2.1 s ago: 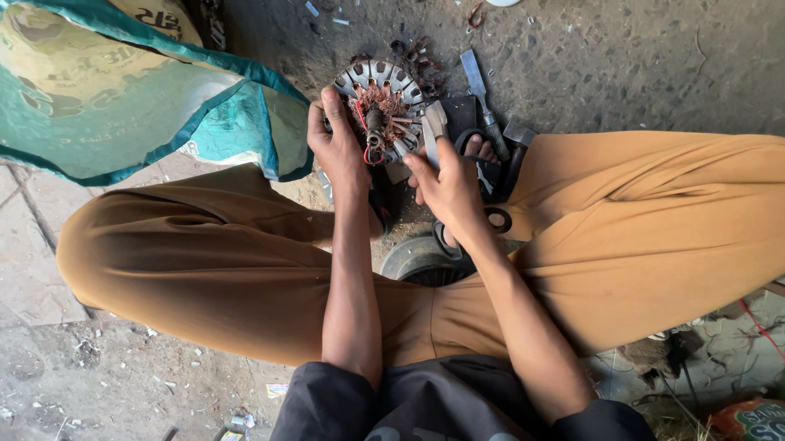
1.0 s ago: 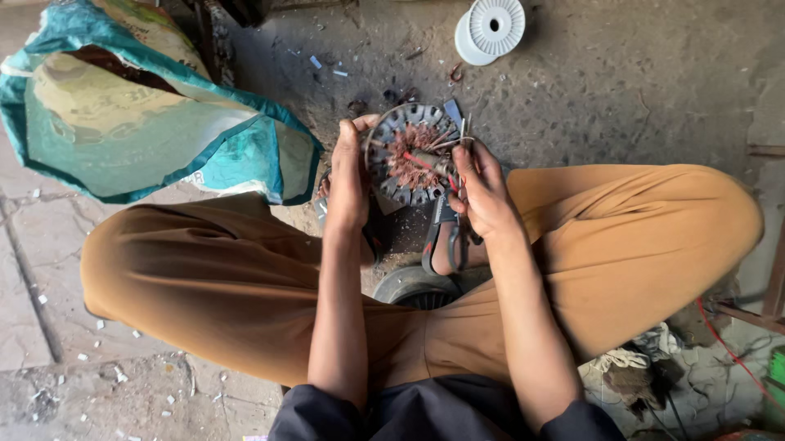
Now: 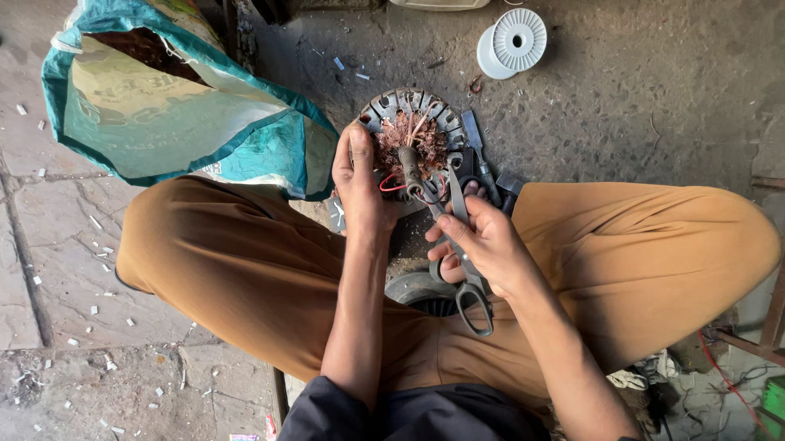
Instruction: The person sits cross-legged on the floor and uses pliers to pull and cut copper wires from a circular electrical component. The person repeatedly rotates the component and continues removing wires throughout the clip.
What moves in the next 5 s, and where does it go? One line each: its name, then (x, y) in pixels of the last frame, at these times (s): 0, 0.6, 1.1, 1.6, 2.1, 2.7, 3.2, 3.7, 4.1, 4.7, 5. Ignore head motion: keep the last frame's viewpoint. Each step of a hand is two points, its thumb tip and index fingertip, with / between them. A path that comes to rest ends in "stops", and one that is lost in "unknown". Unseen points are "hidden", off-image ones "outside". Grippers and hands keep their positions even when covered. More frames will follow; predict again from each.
round motor stator with copper windings: (410, 142) (419, 148) (414, 139) (430, 154) (398, 140) (402, 138) (406, 139) (389, 132) (409, 128) (412, 136) (424, 135)
large metal scissors with black handles: (460, 245) (470, 236) (477, 231) (473, 245) (459, 238) (446, 228) (460, 211) (452, 230) (442, 232) (459, 226) (464, 218)
left hand: (355, 132)/(375, 124) (365, 134)/(384, 146) (398, 141)/(390, 135) (414, 155)/(403, 152) (354, 140)/(372, 137) (356, 129)/(366, 143) (357, 133)/(368, 147) (344, 127)/(368, 118) (360, 129)/(376, 125) (364, 125)/(378, 115) (374, 128)/(389, 128)
right hand: (444, 221)/(441, 222) (440, 215)/(448, 216) (435, 192)/(443, 198) (445, 197)/(452, 193) (466, 199)/(450, 194) (430, 206)/(428, 204) (430, 180)/(449, 185) (454, 209)/(449, 206) (430, 204)/(430, 206) (444, 199)/(443, 204) (444, 195)/(454, 203)

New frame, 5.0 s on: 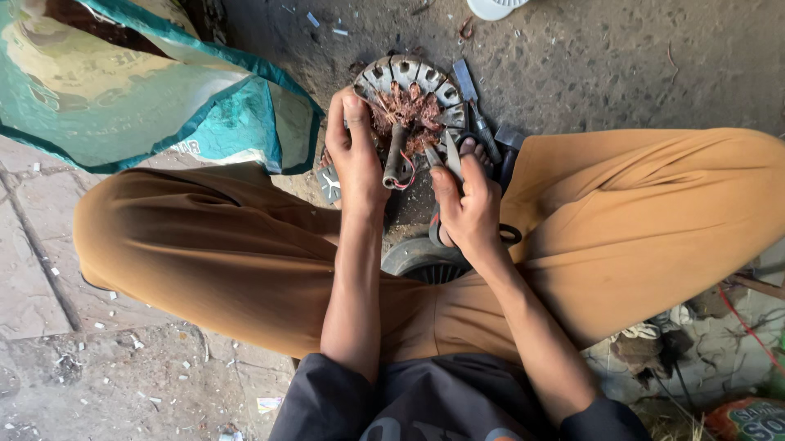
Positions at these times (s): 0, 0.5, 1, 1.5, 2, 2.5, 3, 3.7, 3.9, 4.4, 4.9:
round motor stator with copper windings: (407, 109) (392, 116) (402, 130) (390, 114) (394, 111) (404, 119) (402, 120) (397, 120) (388, 111) (383, 110) (399, 115)
large metal scissors with black handles: (459, 196) (474, 205) (473, 194) (442, 227) (449, 221) (453, 204) (465, 213) (458, 198) (448, 207) (443, 204) (461, 171)
left hand: (351, 107)/(370, 105) (340, 105)/(363, 121) (362, 112)/(371, 129) (336, 111)/(357, 123) (336, 109)/(356, 127) (350, 109)/(368, 126) (364, 117)/(374, 130) (355, 111)/(370, 122) (339, 106)/(359, 122) (331, 108)/(352, 122) (352, 109)/(371, 121)
right hand: (435, 173)/(448, 180) (449, 181)/(457, 172) (446, 165)/(458, 171) (428, 193)/(425, 200) (428, 190)/(428, 199) (428, 178)/(436, 181) (434, 176)/(447, 172) (447, 160)/(447, 155) (438, 183)/(435, 178) (427, 178)/(430, 180) (450, 143)/(459, 155)

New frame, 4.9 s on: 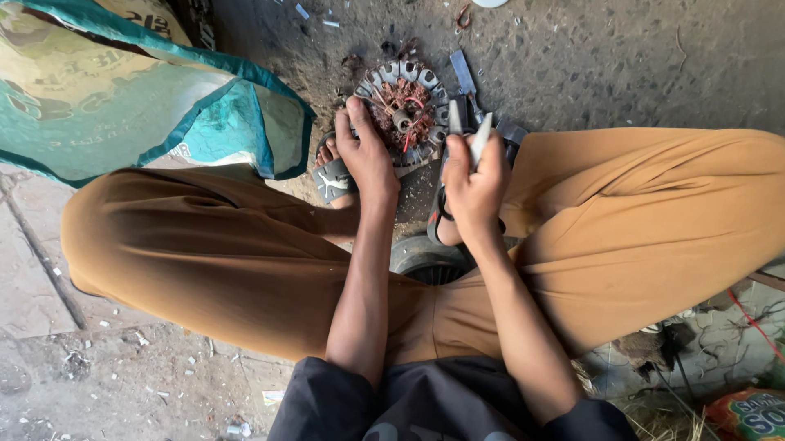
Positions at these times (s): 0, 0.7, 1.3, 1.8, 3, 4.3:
large metal scissors with black handles: (464, 172) (458, 193) (458, 209) (464, 208) (445, 199) (461, 186)
left hand: (351, 107)/(370, 119) (354, 108)/(369, 120) (367, 109)/(378, 105) (401, 121)/(388, 109) (376, 114)/(372, 122) (352, 110)/(370, 116)
right hand: (452, 143)/(462, 155) (442, 159)/(465, 149) (440, 172)/(453, 162) (425, 164)/(435, 160) (421, 159)/(427, 163) (434, 154)/(449, 158)

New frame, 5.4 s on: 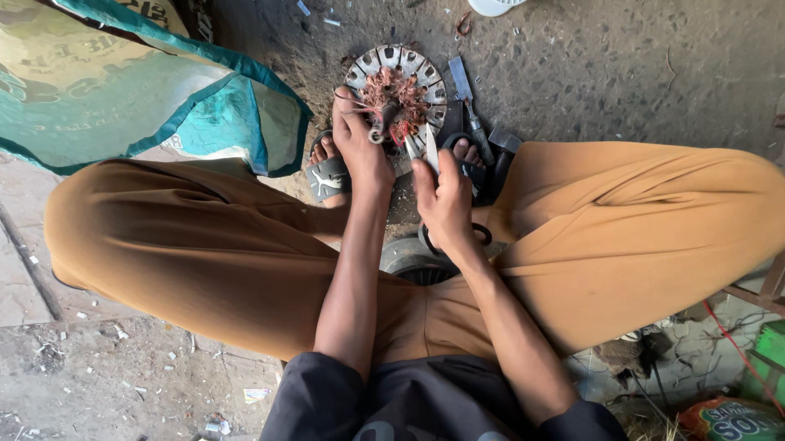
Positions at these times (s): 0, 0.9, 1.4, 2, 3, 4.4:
round motor stator with copper windings: (392, 98) (400, 98) (417, 100) (416, 100) (391, 83) (384, 101)
large metal scissors with black handles: (437, 190) (433, 194) (448, 190) (448, 187) (445, 161) (439, 190)
left hand: (338, 94)/(364, 97) (368, 103)/(367, 102) (387, 99)/(376, 95) (390, 109)/(375, 110) (341, 82)/(357, 86) (326, 93)/(352, 92)
right hand: (414, 164)/(423, 173) (414, 153)/(419, 159) (416, 153)/(419, 151) (419, 145)/(421, 151) (422, 126)/(436, 130) (415, 162)/(426, 174)

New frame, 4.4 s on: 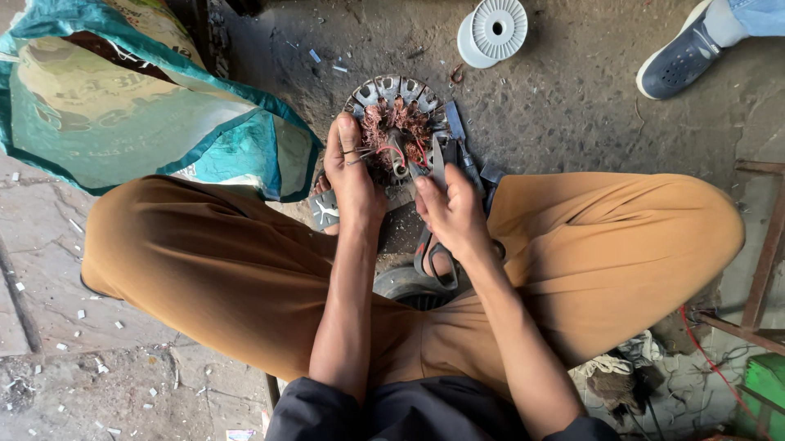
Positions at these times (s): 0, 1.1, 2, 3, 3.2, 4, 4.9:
round motor stator with copper windings: (394, 129) (397, 118) (394, 122) (375, 119) (373, 122) (417, 135) (410, 143)
large metal scissors with black handles: (440, 208) (427, 205) (402, 213) (418, 224) (429, 191) (467, 193) (454, 222)
left hand: (345, 120)/(366, 121) (372, 117)/(363, 114) (372, 128)/(368, 129) (322, 112)/(344, 131) (326, 116)/(347, 130) (368, 113)/(386, 101) (358, 123)/(378, 139)
right hand: (418, 183)/(428, 194) (403, 169)/(408, 170) (403, 174)/(398, 181) (406, 191)/(404, 189) (405, 164)/(414, 162) (458, 168)/(456, 163) (433, 193)/(440, 206)

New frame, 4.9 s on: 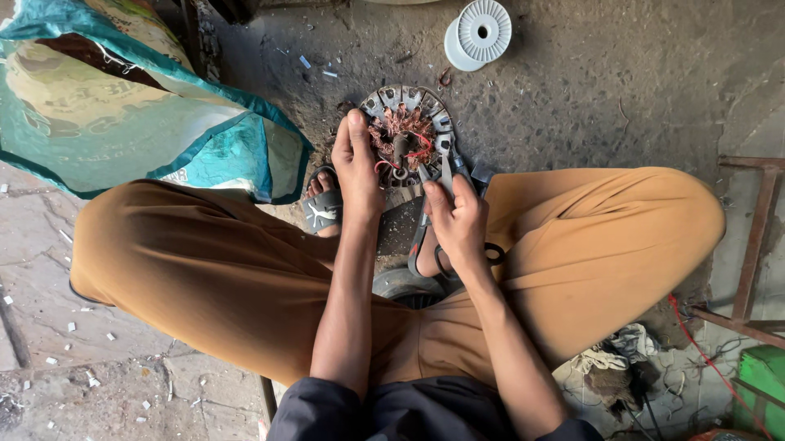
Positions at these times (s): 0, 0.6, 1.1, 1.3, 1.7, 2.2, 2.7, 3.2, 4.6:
round motor stator with copper windings: (404, 136) (403, 136) (393, 149) (384, 138) (400, 142) (383, 124) (389, 126) (382, 126) (380, 135)
large metal scissors with black handles: (450, 214) (458, 219) (454, 193) (465, 195) (452, 190) (433, 256) (433, 211) (430, 229) (457, 217)
left hand: (351, 116)/(372, 133) (364, 126)/(372, 132) (354, 128)/(368, 141) (337, 125)/(353, 146) (355, 122)/(367, 143) (327, 119)/(350, 136) (336, 119)/(358, 136) (331, 118)/(352, 138) (336, 138)/(354, 130)
right hand: (428, 186)/(435, 199) (431, 180)/(439, 177) (442, 160)/(438, 167) (454, 154)/(451, 152) (438, 148)/(439, 150) (424, 226)/(412, 226) (412, 181)/(421, 186) (425, 192)/(428, 196) (458, 173)/(468, 178)

